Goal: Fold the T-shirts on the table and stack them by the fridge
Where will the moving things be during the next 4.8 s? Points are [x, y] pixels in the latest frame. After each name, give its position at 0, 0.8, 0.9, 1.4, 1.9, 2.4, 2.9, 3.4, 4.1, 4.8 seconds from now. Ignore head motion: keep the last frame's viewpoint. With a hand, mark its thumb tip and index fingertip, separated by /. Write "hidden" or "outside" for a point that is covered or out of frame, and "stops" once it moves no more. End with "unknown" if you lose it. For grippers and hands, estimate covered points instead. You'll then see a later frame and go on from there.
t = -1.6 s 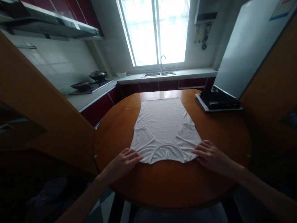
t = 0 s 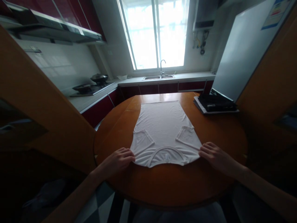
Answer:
white T-shirt: [164, 129] [164, 129] [163, 128] [163, 123] stops
left hand: [131, 159]/[134, 163] [134, 146]/[137, 146] [135, 140]/[137, 139] [136, 126]/[136, 126] [140, 125]/[140, 125] [140, 124]/[140, 124] [140, 123]/[140, 124] [139, 122]/[139, 122] [149, 129]/[151, 124] [140, 124]/[139, 125]
right hand: [203, 155]/[202, 159] [199, 141]/[198, 142] [196, 135]/[195, 137] [189, 121]/[189, 122] [185, 121]/[185, 122] [185, 119]/[185, 120] [184, 119]/[184, 120] [185, 118]/[184, 119] [179, 122]/[177, 118] [185, 120]/[185, 121]

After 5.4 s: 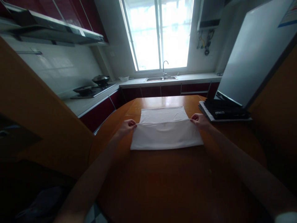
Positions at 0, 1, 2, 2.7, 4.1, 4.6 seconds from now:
white T-shirt: [165, 129] [165, 127] [166, 127] [164, 127] [165, 129] [166, 136]
left hand: [139, 125]/[137, 125] [156, 135]/[154, 127] [164, 142]/[163, 130] [163, 141]/[162, 132] [132, 148]/[137, 147] [127, 157]/[131, 158]
right hand: [190, 120]/[191, 120] [178, 129]/[181, 123] [168, 140]/[170, 127] [180, 128]/[183, 123] [200, 143]/[196, 144] [209, 153]/[206, 156]

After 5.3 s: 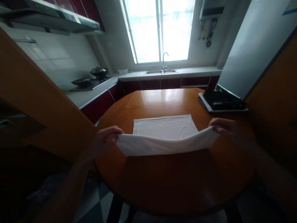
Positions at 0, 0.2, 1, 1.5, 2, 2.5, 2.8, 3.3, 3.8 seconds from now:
white T-shirt: [166, 138] [166, 134] [165, 129] [165, 128] stops
left hand: [119, 136]/[123, 135] [131, 124]/[132, 124] [135, 116]/[136, 117] [137, 116]/[138, 117] [152, 126]/[152, 119] [164, 123]/[163, 117] [165, 123]/[163, 117] [166, 124]/[164, 118] [155, 121]/[153, 116]
right hand: [212, 128]/[210, 128] [194, 116]/[194, 116] [189, 112]/[189, 112] [188, 112]/[187, 112] [177, 123]/[177, 117] [169, 121]/[171, 114] [169, 121]/[171, 114] [167, 123]/[167, 117] [174, 119]/[175, 113]

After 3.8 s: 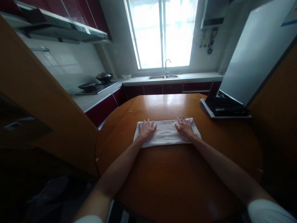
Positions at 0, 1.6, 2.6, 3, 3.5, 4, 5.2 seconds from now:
white T-shirt: [166, 133] [167, 132] [165, 132] [159, 133] [157, 134] [152, 132] [149, 134]
left hand: [157, 126]/[155, 122] [172, 137]/[172, 129] [172, 136]/[174, 129] [171, 128]/[173, 121] [169, 131]/[170, 124] [151, 121]/[150, 114] [142, 134]/[141, 125]
right hand: [176, 125]/[177, 119] [191, 126]/[193, 126] [187, 120]/[187, 117] [173, 127]/[172, 123] [184, 122]/[182, 121] [165, 138]/[162, 134] [165, 143]/[160, 146]

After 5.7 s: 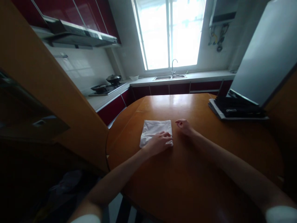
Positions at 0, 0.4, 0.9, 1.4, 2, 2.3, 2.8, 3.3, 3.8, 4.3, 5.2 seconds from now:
white T-shirt: [156, 132] [156, 132] [156, 133] [157, 132] [158, 133] [157, 134] [157, 132] [156, 133] [157, 134] [157, 133] [220, 102]
left hand: [170, 143]/[172, 140] [172, 145]/[170, 146] [172, 149]/[172, 149] [172, 149]/[175, 147] [156, 132]/[158, 127] [155, 135]/[154, 126] [150, 144]/[152, 140] [147, 139]/[148, 141] [146, 125]/[146, 122] [150, 123]/[146, 122] [195, 91]/[193, 84]

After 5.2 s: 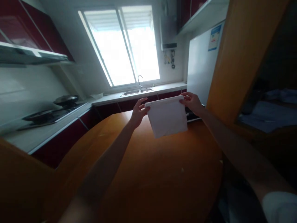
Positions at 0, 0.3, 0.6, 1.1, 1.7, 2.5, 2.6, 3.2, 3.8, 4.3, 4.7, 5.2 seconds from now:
white T-shirt: [168, 116] [187, 109] [204, 124] [191, 107] [186, 107] [188, 109] [188, 109] [188, 109] [189, 109] [149, 135] [139, 151] [126, 137]
left hand: [150, 108]/[148, 102] [172, 107]/[170, 104] [188, 115]/[187, 113] [181, 100]/[179, 102] [162, 107]/[164, 103] [142, 133]/[142, 129] [143, 138]/[142, 132] [148, 144]/[146, 137] [147, 144]/[147, 137] [128, 134]/[129, 129] [138, 145]/[137, 144] [116, 110]/[115, 114]
right hand: [179, 101]/[180, 96] [201, 102]/[202, 98] [217, 108]/[218, 104] [195, 96]/[196, 93] [182, 105]/[182, 102] [151, 129]/[151, 125] [150, 135]/[151, 130] [148, 145]/[149, 138] [185, 116]/[185, 114] [141, 152]/[142, 152] [164, 126]/[162, 126] [165, 127]/[163, 127]

